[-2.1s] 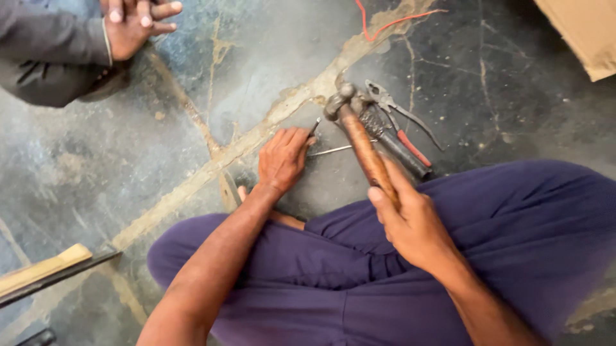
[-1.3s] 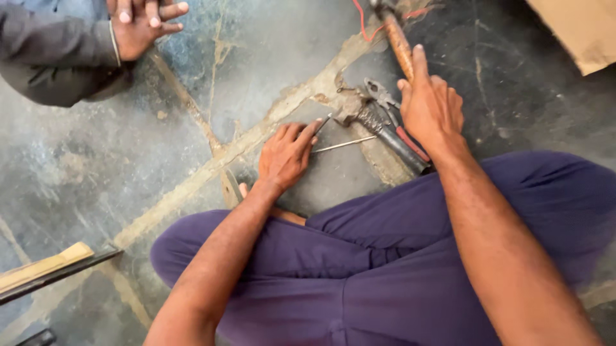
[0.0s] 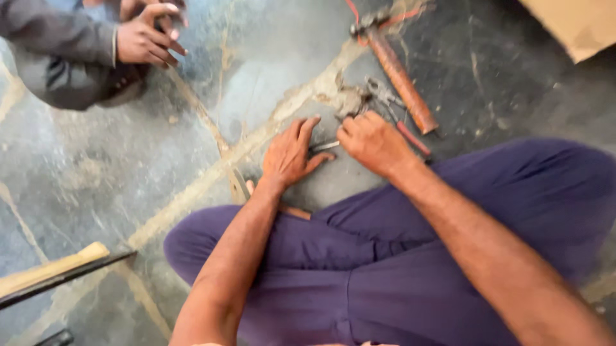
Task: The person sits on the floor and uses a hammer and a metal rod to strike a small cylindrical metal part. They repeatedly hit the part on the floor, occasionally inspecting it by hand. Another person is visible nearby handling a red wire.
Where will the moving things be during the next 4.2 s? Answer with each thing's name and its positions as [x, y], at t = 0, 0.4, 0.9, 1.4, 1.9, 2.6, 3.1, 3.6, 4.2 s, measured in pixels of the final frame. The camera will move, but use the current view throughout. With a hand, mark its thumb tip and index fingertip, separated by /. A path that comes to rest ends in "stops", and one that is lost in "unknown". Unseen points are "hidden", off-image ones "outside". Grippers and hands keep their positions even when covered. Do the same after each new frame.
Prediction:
ball-peen hammer with wooden handle: [393, 69] [393, 69] [393, 69] [393, 69] [393, 69] [402, 55] [430, 50] [357, 160] [387, 162]
thin metal rod: [323, 146] [342, 160] [373, 182] stops
thin metal rod: [333, 134] [333, 134] [333, 134] [347, 130] [338, 98] [348, 113] [349, 124] hidden hidden
left hand: [332, 159]/[315, 118] [330, 163]/[323, 114] [320, 172]/[318, 108] [324, 155]/[319, 110] [327, 127]/[331, 121] [332, 130]/[332, 128] [334, 142]/[327, 138] [327, 142]/[323, 137] [327, 145]/[321, 139]
right hand: [347, 144]/[347, 142] [341, 142]/[336, 139] [395, 144]/[393, 142] [356, 141]/[357, 136] [360, 79]/[373, 71] [400, 81]/[420, 60] [413, 49]/[422, 44] [366, 198]/[381, 149] [370, 200]/[386, 152]

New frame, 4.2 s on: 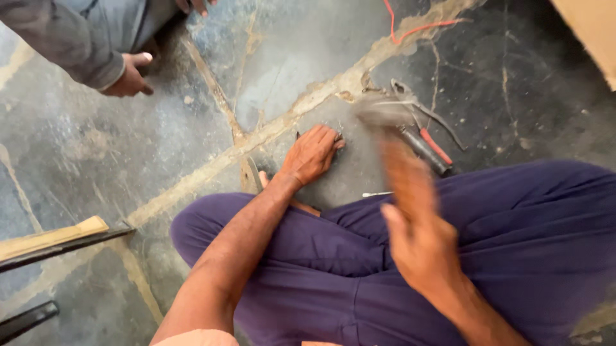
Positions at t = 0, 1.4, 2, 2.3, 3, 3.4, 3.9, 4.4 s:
ball-peen hammer with wooden handle: [402, 168] [370, 165] [391, 146] [370, 154] [408, 139] [393, 143] [392, 141] [401, 132]
thin metal rod: hidden hidden [326, 131] [327, 133] [313, 123] [320, 129] [321, 134] [314, 128]
left hand: [339, 145]/[333, 140] [333, 144]/[327, 141] [334, 140]/[328, 137] [335, 141]/[325, 141] [323, 131]/[320, 134] [330, 137]/[324, 137] [331, 139]/[325, 139] [325, 132]/[321, 132]
right hand: [382, 204]/[403, 157] [376, 199]/[393, 152] [396, 189]/[414, 144] [380, 194]/[395, 147] [408, 178]/[424, 137] [397, 179]/[411, 140] [399, 185]/[424, 134] [404, 171]/[420, 129]

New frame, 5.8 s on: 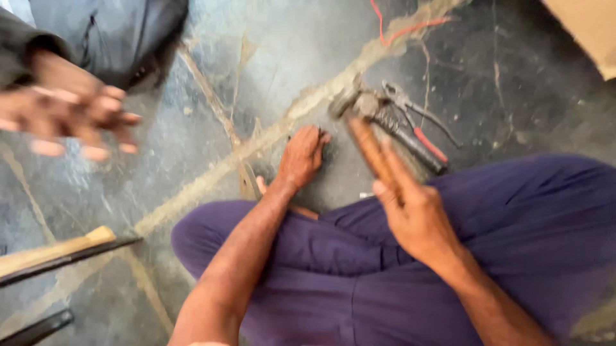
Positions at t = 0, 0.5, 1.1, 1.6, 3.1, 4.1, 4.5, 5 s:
ball-peen hammer with wooden handle: [370, 151] [412, 138] [401, 149] [404, 137] [443, 152] [404, 136] [393, 139] [359, 144]
thin metal rod: [317, 127] [315, 128] [321, 133] [306, 124] [311, 128] [303, 123] [310, 121] [314, 124]
left hand: [327, 135]/[319, 134] [325, 132]/[322, 130] [329, 137]/[322, 136] [317, 127]/[314, 128] [322, 133]/[318, 132] [315, 123]/[314, 123] [321, 124]/[317, 122] [322, 127]/[315, 126]
right hand: [376, 176]/[388, 129] [408, 170]/[426, 129] [403, 192]/[436, 142] [404, 174]/[423, 137] [424, 207]/[439, 163] [407, 173]/[419, 143] [399, 176]/[411, 144] [377, 183]/[391, 137]

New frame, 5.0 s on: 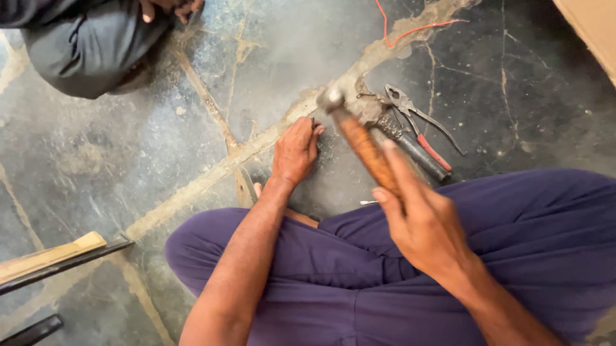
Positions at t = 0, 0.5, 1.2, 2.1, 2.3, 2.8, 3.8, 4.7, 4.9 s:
ball-peen hammer with wooden handle: [364, 149] [350, 146] [372, 137] [384, 135] [370, 141] [383, 134] [423, 122] [420, 115] [420, 114]
thin metal rod: [314, 123] [309, 120] [305, 124] [303, 122] [305, 128] [305, 125] [275, 121] [319, 134] [308, 125]
small dark metal cylinder: hidden hidden hidden [314, 146] hidden hidden [305, 150] [330, 156] [328, 158]
left hand: [322, 126]/[315, 126] [314, 128]/[307, 130] [316, 128]/[311, 128] [315, 129]/[311, 128] [316, 130]/[311, 130] [316, 130]/[311, 130] [286, 118]/[295, 124] [330, 141]/[327, 137] [323, 134]/[324, 136]
right hand: [383, 189]/[398, 142] [365, 187]/[375, 140] [382, 178]/[398, 127] [391, 176]/[407, 132] [383, 183]/[397, 136] [390, 176]/[408, 128] [420, 142]/[417, 115] [420, 146]/[418, 113] [422, 147]/[419, 116]

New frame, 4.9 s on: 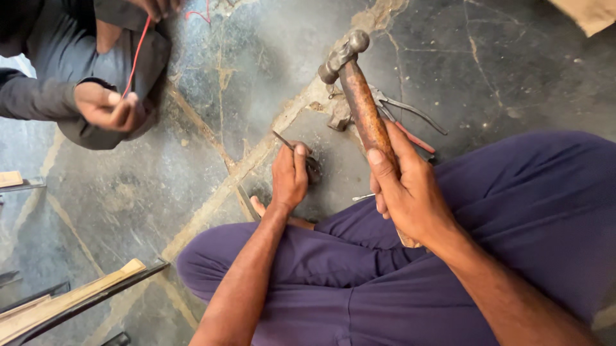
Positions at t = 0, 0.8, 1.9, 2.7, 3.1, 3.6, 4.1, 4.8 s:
ball-peen hammer with wooden handle: [367, 118] [369, 125] [378, 118] [380, 122] [381, 123] [370, 128] [328, 127] [333, 123]
thin metal rod: [286, 142] [315, 161] [308, 132] [317, 138] [313, 153] [313, 150] [325, 157] hidden
small dark metal cylinder: [313, 169] [309, 169] [318, 156] [322, 162] [321, 166] [320, 174] stops
left hand: [302, 148]/[306, 148] [303, 180]/[305, 163] [316, 141]/[322, 139] [335, 139]/[331, 136] [330, 155]/[330, 153] [325, 164]/[322, 163] [332, 174]/[331, 156] [322, 198]/[320, 155]
right hand: [372, 153]/[371, 118] [373, 155]/[373, 121] [381, 152]/[379, 121] [383, 154]/[381, 127] [385, 154]/[386, 123] [356, 167]/[371, 153] [326, 162]/[337, 133] [329, 156]/[342, 127]

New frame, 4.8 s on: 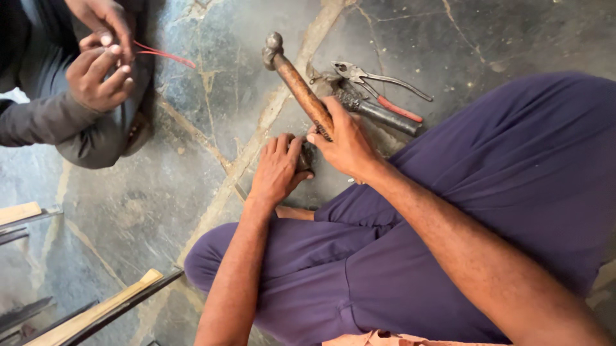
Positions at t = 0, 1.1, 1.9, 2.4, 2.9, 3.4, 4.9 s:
ball-peen hammer with wooden handle: [308, 101] [316, 96] [351, 145] [418, 125] [369, 131] [368, 130] [356, 134]
left hand: [313, 178]/[304, 135] [307, 143]/[303, 138] [309, 141]/[303, 137] [309, 143]/[303, 140] [301, 135]/[298, 133] [303, 139]/[297, 136] [302, 144]/[297, 140]
right hand: [310, 135]/[318, 104] [307, 130]/[318, 101] [363, 189]/[374, 146] [396, 192]/[420, 135] [375, 178]/[385, 134] [374, 178]/[385, 135] [367, 180]/[376, 135]

